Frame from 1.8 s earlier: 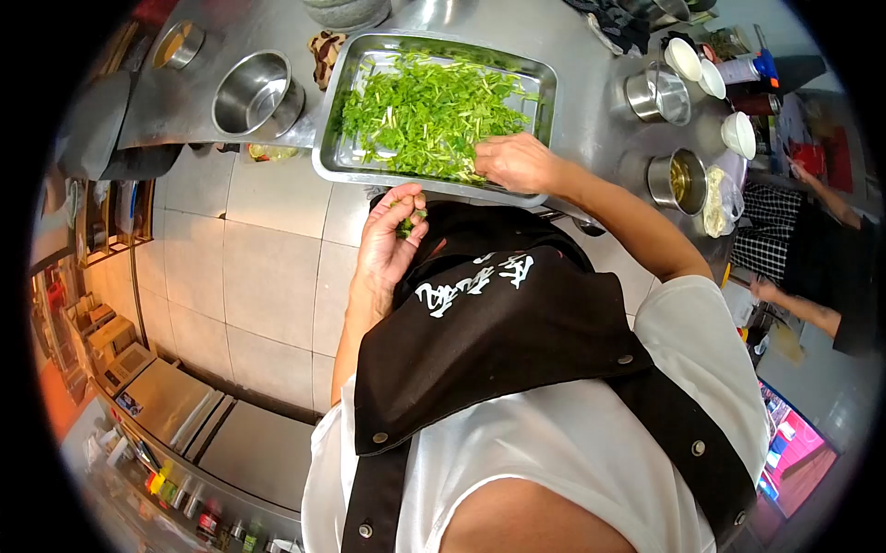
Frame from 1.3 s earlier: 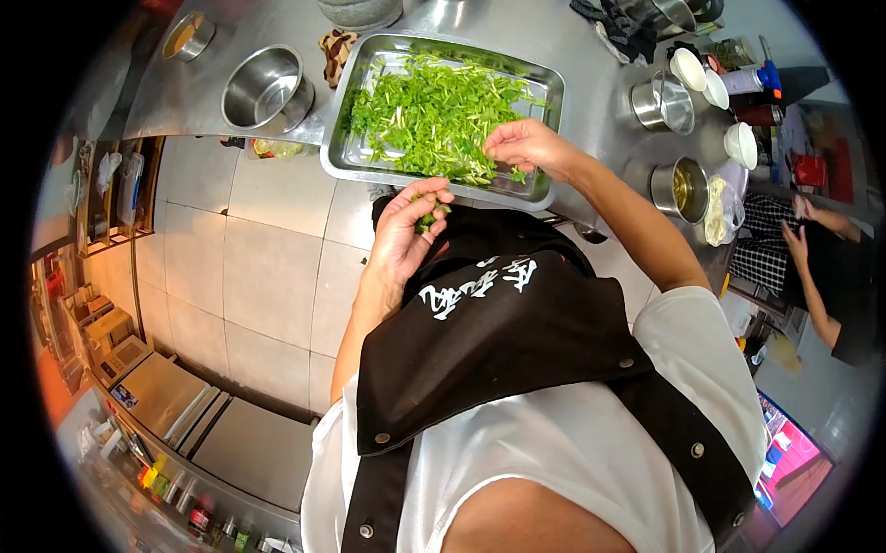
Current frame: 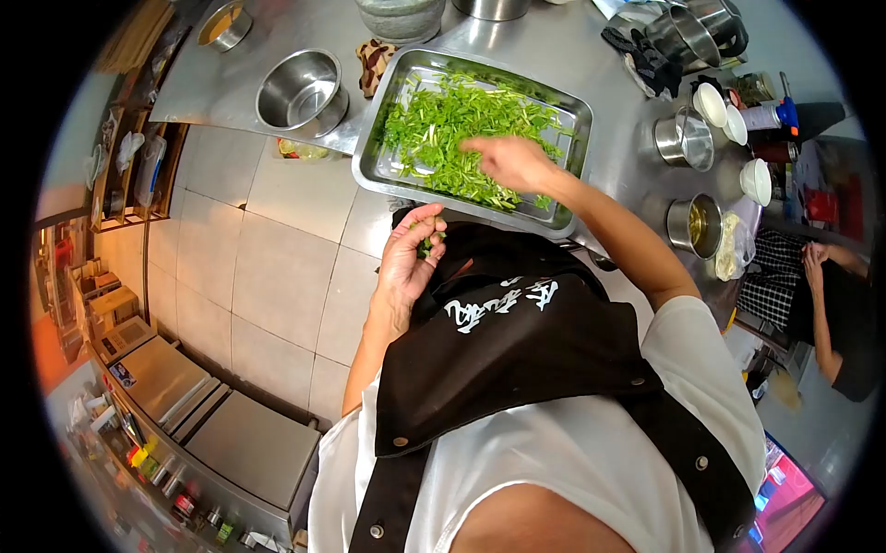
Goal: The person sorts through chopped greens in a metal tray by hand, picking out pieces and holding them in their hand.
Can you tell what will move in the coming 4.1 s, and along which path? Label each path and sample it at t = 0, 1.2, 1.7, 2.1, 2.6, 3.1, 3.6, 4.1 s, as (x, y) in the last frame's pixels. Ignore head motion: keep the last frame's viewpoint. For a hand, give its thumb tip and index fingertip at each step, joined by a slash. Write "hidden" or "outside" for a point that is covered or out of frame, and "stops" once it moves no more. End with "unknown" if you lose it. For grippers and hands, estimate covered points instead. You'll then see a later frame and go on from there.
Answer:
right hand: (488, 163)/(471, 153) (515, 150)/(498, 143) (540, 169)/(526, 175) (542, 148)/(524, 140) (526, 166)/(520, 160) (524, 163)/(518, 160) (511, 173)/(510, 169) (512, 169)/(508, 170)

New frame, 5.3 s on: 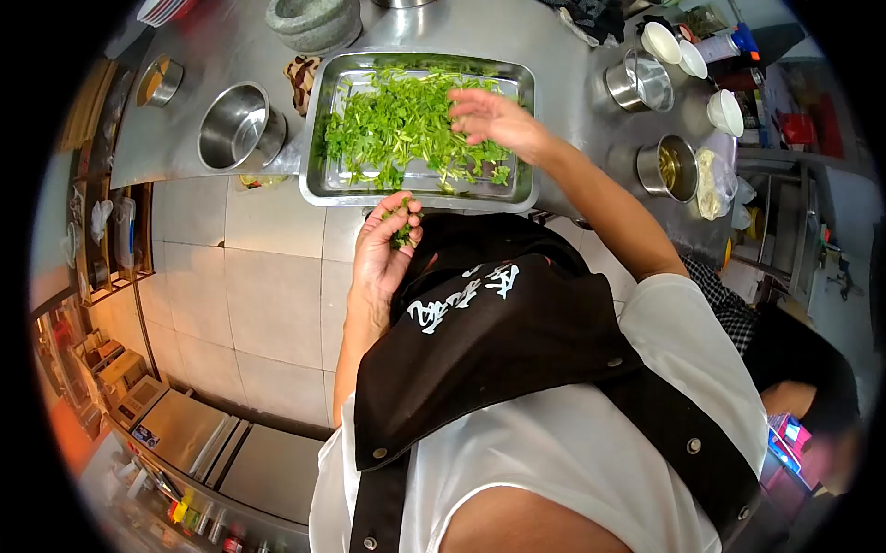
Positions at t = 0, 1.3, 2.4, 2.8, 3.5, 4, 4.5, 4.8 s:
small handful of picked greens: (403, 234) (396, 235) (419, 214) (416, 216) (395, 240) stops
left hand: (402, 211)/(404, 196) (395, 207)/(401, 197) (424, 181)/(425, 179) (418, 183)/(421, 182) (398, 212)/(401, 203) (396, 214)/(398, 201) (394, 211)/(397, 200) (399, 209)/(403, 198)
right hand: (464, 121)/(453, 97) (448, 136)/(442, 134) (437, 173)/(431, 172) (447, 149)/(441, 146) (443, 145)/(431, 140) (440, 147)/(432, 146) (419, 157)/(420, 153) (426, 152)/(426, 154)

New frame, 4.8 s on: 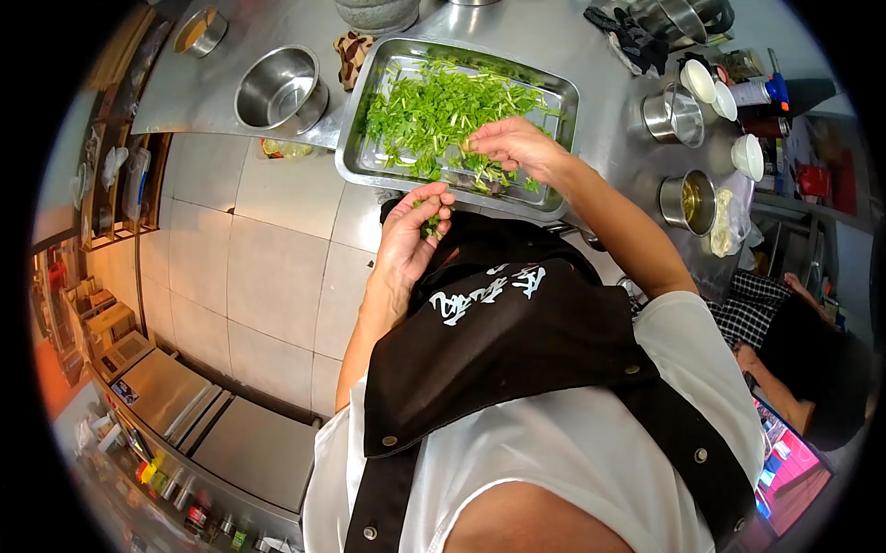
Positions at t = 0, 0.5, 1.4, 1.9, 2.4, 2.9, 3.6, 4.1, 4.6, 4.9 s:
small handful of picked greens: (431, 225) (445, 213) (427, 226) stops
left hand: (437, 198)/(442, 188) (452, 184)/(455, 177) (430, 195)/(433, 188) stops
right hand: (471, 147)/(470, 149) (467, 182)/(462, 178) (496, 104)/(487, 91) (493, 154)/(491, 153) (469, 153)/(453, 140) (522, 158)/(502, 149) (543, 143)/(525, 131) (511, 142)/(504, 140) (480, 153)/(476, 151) (477, 149)/(476, 148)

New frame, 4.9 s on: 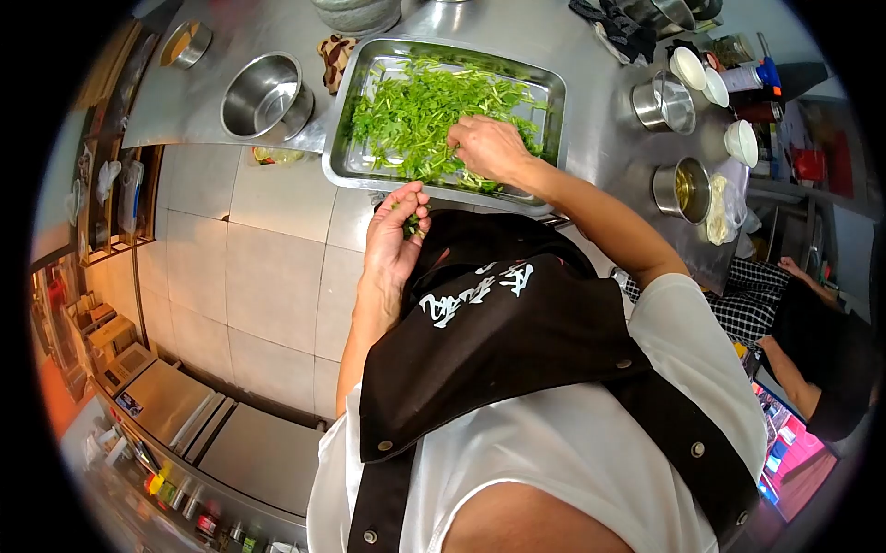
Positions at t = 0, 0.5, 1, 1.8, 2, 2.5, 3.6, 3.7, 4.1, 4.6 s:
small handful of picked greens: (411, 224) (412, 223) (427, 222) (420, 222) (422, 222) (421, 221) (422, 220) (425, 220) (437, 213) (439, 208)
left hand: (414, 196)/(417, 185) (414, 195)/(418, 183) (432, 190)/(438, 179) (425, 193)/(426, 185) (425, 193)/(427, 185) (426, 194)/(427, 184) (428, 194)/(428, 183) (432, 193)/(433, 182) (445, 181)/(450, 175) (446, 183)/(445, 174)
right hand: (463, 146)/(462, 145) (462, 146)/(462, 146) (448, 186)/(448, 179) (529, 113)/(507, 93) (520, 118)/(500, 103) (509, 128)/(489, 114) (495, 132)/(493, 130) (494, 136)/(492, 133) (471, 158)/(466, 155) (475, 168)/(460, 162)

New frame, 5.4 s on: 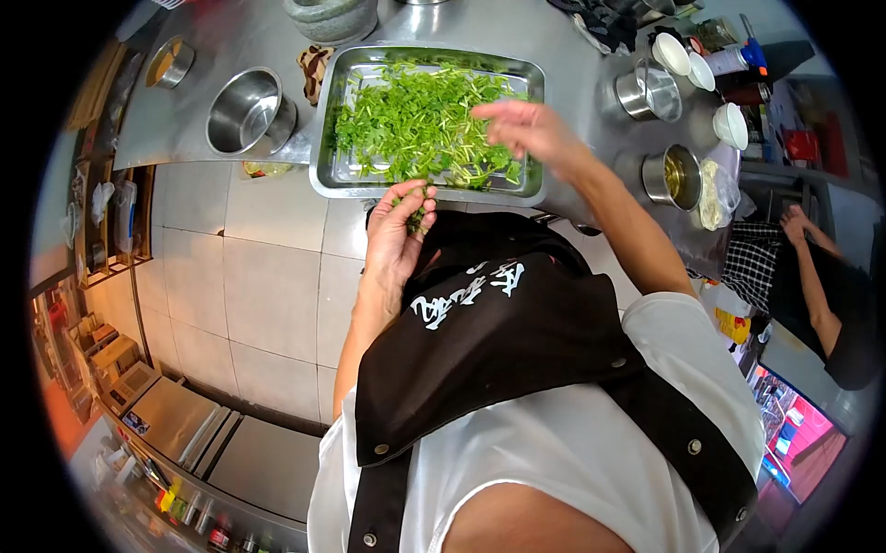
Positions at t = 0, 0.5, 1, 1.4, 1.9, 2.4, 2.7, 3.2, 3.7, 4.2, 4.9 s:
left hand: (419, 191)/(418, 184) (415, 202)/(417, 186) (417, 198)/(420, 188) (421, 199)/(424, 186) (418, 199)/(421, 187) (432, 194)/(437, 181) (430, 190)/(436, 179) (429, 190)/(428, 192) (423, 202)/(420, 190) (412, 207)/(414, 195) (413, 208)/(415, 196)
right hand: (497, 135)/(475, 121) (494, 140)/(470, 120) (488, 148)/(470, 137) (466, 141)/(458, 140) (470, 136)/(468, 135) (465, 142)/(458, 149) (457, 158)/(441, 164) (451, 201)/(429, 187) (507, 131)/(497, 101) (501, 138)/(484, 120) (491, 148)/(472, 132)

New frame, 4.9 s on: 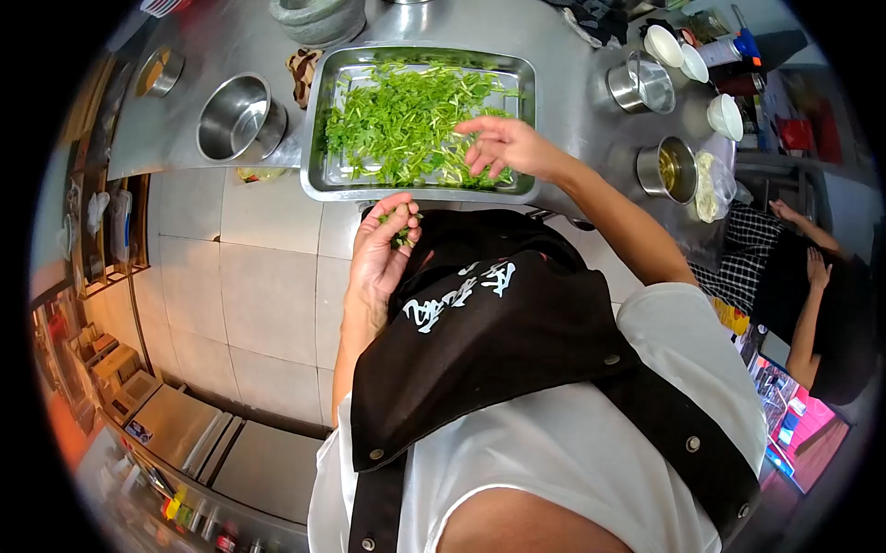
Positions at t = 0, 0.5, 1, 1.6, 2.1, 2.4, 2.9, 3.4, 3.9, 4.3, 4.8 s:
small handful of picked greens: (400, 235) (400, 235) (396, 229) (396, 229) (400, 227) (401, 226) (403, 226) (430, 194) (408, 230) stops
left hand: (404, 209)/(406, 197) (405, 210)/(407, 196) (398, 205)/(400, 190) (397, 205)/(399, 190) (404, 203)/(405, 189) (405, 202)/(406, 188) (408, 199)/(411, 186) (433, 168)/(439, 156) (411, 204)/(412, 193) stops
right hand: (482, 146)/(462, 130) (463, 143)/(460, 141) (489, 117)/(481, 102) (496, 114)/(477, 96) (489, 115)/(488, 114) (487, 119)/(486, 117) (484, 115)/(484, 114) (462, 160)/(447, 158) (499, 131)/(486, 121) (491, 137)/(471, 130) (477, 148)/(478, 149)

